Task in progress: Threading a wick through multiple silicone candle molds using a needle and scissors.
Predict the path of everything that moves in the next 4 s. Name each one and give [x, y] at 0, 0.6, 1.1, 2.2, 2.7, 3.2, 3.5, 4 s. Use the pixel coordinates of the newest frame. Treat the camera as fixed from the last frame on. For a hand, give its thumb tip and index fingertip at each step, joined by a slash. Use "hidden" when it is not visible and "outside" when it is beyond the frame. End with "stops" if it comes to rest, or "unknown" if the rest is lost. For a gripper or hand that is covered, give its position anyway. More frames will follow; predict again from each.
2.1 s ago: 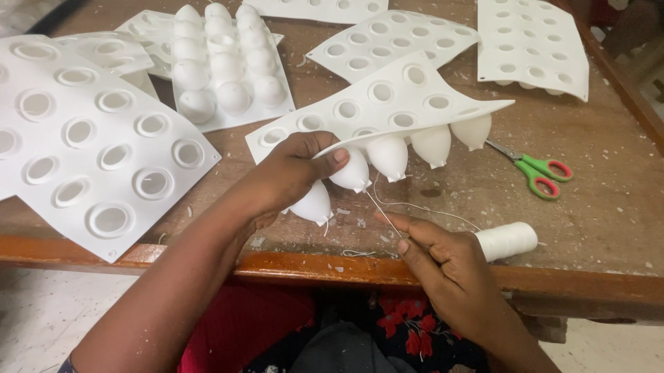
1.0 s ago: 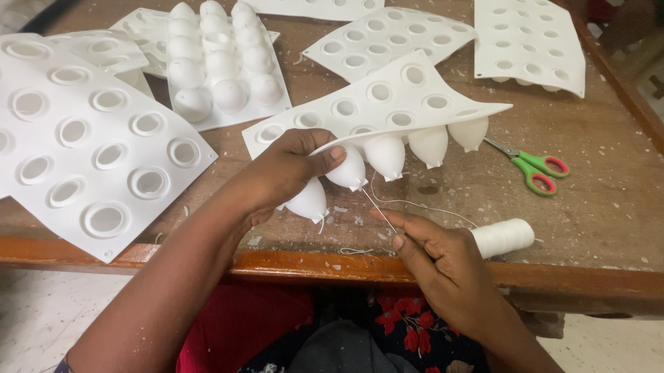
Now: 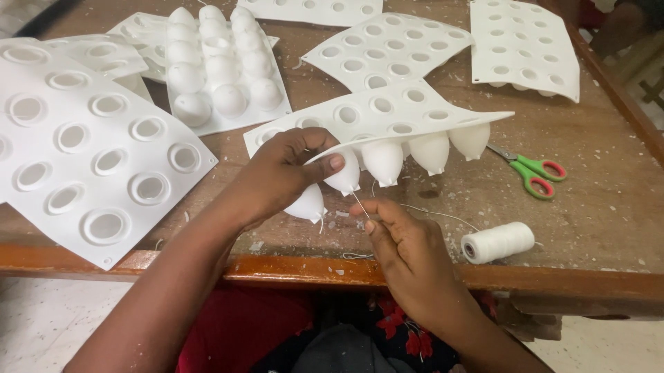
white silicone candle mold: [376, 131] [372, 131] [370, 136] [367, 147] [368, 148] [367, 148] stops
long metal needle: [363, 209] [358, 200] [355, 201] hidden [328, 169] [325, 163] [332, 170] hidden
left hand: [344, 161]/[345, 171] [343, 167]/[336, 171] [320, 146]/[329, 161] [333, 178]/[332, 177] [316, 150]/[320, 155] [311, 132]/[316, 138] [330, 165]/[334, 161] [341, 218]/[345, 158]
right hand: [370, 222]/[353, 211] [360, 207]/[350, 203] [354, 206]/[352, 218] [346, 215]/[351, 209] [342, 217]/[346, 215] [349, 231]/[351, 213] [374, 210]/[363, 208] [390, 215]/[369, 207]

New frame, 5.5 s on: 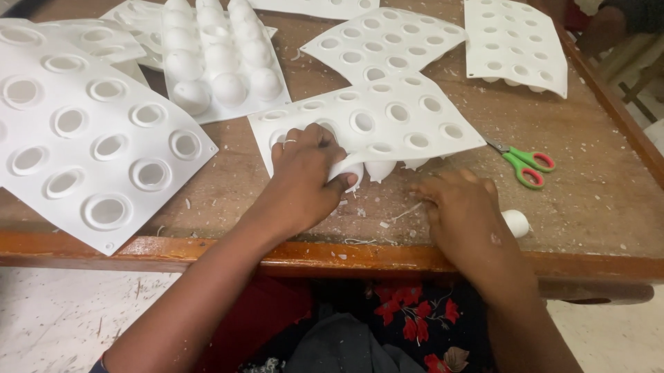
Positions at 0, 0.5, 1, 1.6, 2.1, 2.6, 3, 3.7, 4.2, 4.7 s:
white silicone candle mold: [365, 124] [367, 124] [370, 125] [385, 122] [380, 126] stops
left hand: [352, 182]/[348, 160] [343, 197]/[348, 159] [345, 198]/[356, 185] [362, 179]/[370, 164] [361, 175]/[368, 163] [359, 173]/[369, 161] [361, 175]/[371, 164] [362, 178]/[372, 167] [363, 179]/[373, 166] [364, 180]/[371, 160]
right hand: [426, 202]/[412, 193] [395, 217]/[397, 210] [403, 203]/[397, 189] [394, 181]/[392, 175] [388, 172]/[387, 159] [386, 178]/[388, 167] stops

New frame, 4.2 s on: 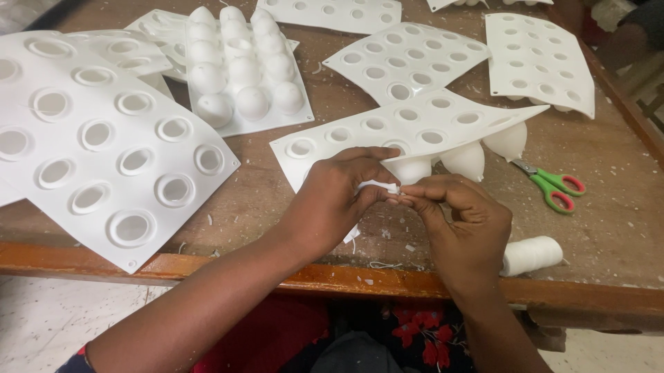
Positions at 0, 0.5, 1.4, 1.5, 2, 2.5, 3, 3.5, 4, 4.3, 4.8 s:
white silicone candle mold: [400, 143] [400, 141] [401, 141] [400, 141] [397, 142] [396, 150] [388, 152] stops
long metal needle: hidden hidden hidden hidden [408, 215] [380, 193] [355, 173] [363, 165] [371, 156] [375, 151] [367, 171]
left hand: [384, 195]/[393, 182] [384, 196]/[393, 176] [381, 197]/[393, 181] [380, 195]/[392, 179] [382, 198]/[390, 184] [382, 236]/[406, 225] [369, 247]/[374, 242] [356, 232]/[360, 222] [358, 229]/[363, 223] [355, 218]/[354, 209] [370, 223]/[346, 187]
right hand: [409, 196]/[409, 187] [408, 195]/[406, 185] [410, 195]/[411, 190] [405, 197]/[408, 195] [411, 234]/[413, 232] [431, 243]/[433, 239] [402, 169]/[396, 157] [356, 182]/[358, 180] [364, 152]/[370, 156] [378, 132]/[374, 143] [375, 137]/[373, 143]

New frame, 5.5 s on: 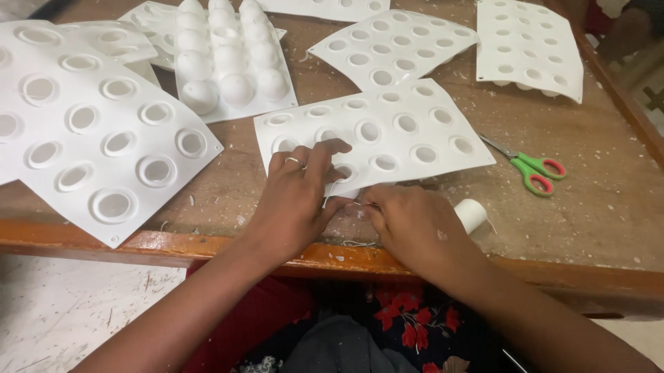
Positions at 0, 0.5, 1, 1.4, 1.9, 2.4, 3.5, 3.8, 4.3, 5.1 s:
white silicone candle mold: [371, 135] [373, 134] [374, 136] [377, 134] [374, 139] [378, 133] [380, 135] [381, 135] [381, 134] [355, 143]
long metal needle: [358, 188] [362, 209] [371, 220] [440, 222] [532, 223] stops
green and red scissors: [527, 166] [527, 166] [527, 166] [527, 166] [527, 175] [561, 144] [370, 265] [367, 254] [363, 254] [562, 172]
left hand: [345, 202]/[344, 149] [346, 199]/[331, 136] [347, 201]/[334, 137] [354, 208]/[349, 160] [349, 211]/[375, 148] [340, 191]/[387, 146] [371, 183]/[388, 111] [371, 186]/[387, 114] [371, 187]/[387, 116] [321, 204]/[334, 148]
right hand: [368, 216]/[370, 210] [368, 214]/[376, 211] [385, 236]/[390, 227] [534, 207]/[511, 196] [549, 190]/[552, 178] [564, 175]/[573, 184] [405, 252]/[355, 309] [400, 236]/[354, 290] [387, 243]/[359, 291] [556, 200]/[585, 216]

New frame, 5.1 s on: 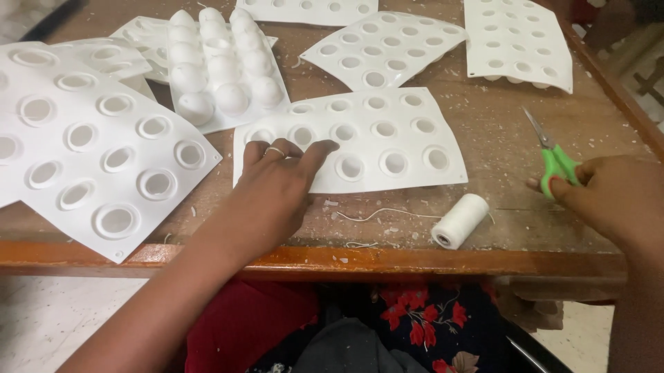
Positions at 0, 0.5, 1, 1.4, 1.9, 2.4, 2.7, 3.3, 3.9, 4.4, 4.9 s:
white silicone candle mold: [348, 140] [349, 139] [334, 133] stops
long metal needle: [521, 210] [521, 210] [521, 210] [521, 210] [521, 210] hidden hidden hidden hidden [446, 156] [408, 151]
green and red scissors: [553, 159] [521, 164] [510, 154] stops
left hand: [317, 201]/[327, 145] [324, 190]/[329, 169] [322, 223]/[341, 197] [320, 218]/[338, 194] [329, 221]/[330, 208] [364, 215]/[366, 197] [471, 179]/[455, 166] [542, 196]/[539, 182] [549, 178]/[550, 175] [429, 164]/[439, 142] [397, 159]/[404, 143]
right hand: [549, 187]/[578, 201] [545, 181]/[545, 177] [400, 216]/[404, 208] [384, 207]/[360, 193] [366, 213]/[358, 196] [393, 211]/[394, 198] [532, 200]/[526, 197] [617, 236]/[608, 239] [599, 234]/[592, 229] [463, 174]/[460, 166] [423, 142]/[423, 144]

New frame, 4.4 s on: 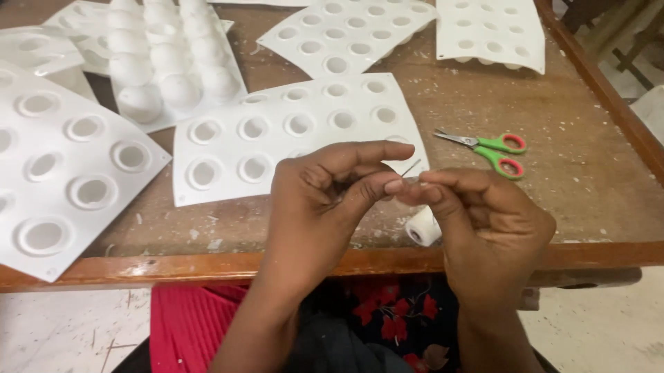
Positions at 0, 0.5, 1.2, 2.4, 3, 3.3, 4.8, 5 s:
long metal needle: [409, 170] [375, 163] [379, 167] [379, 176] [374, 177] [374, 175] [404, 244] [423, 195]
left hand: [394, 176]/[405, 150] [362, 169]/[369, 151] [365, 174]/[376, 163] [377, 182]/[370, 175] [373, 181]/[362, 165] [372, 177]/[353, 164] [343, 162]/[345, 165] [349, 175]/[353, 175]
right hand: [434, 183]/[431, 174] [389, 150]/[389, 152] [392, 164]/[392, 161] [398, 176]/[395, 170] [391, 180]/[389, 172] [379, 187]/[383, 165] [361, 205]/[366, 190] [383, 196]/[381, 191]

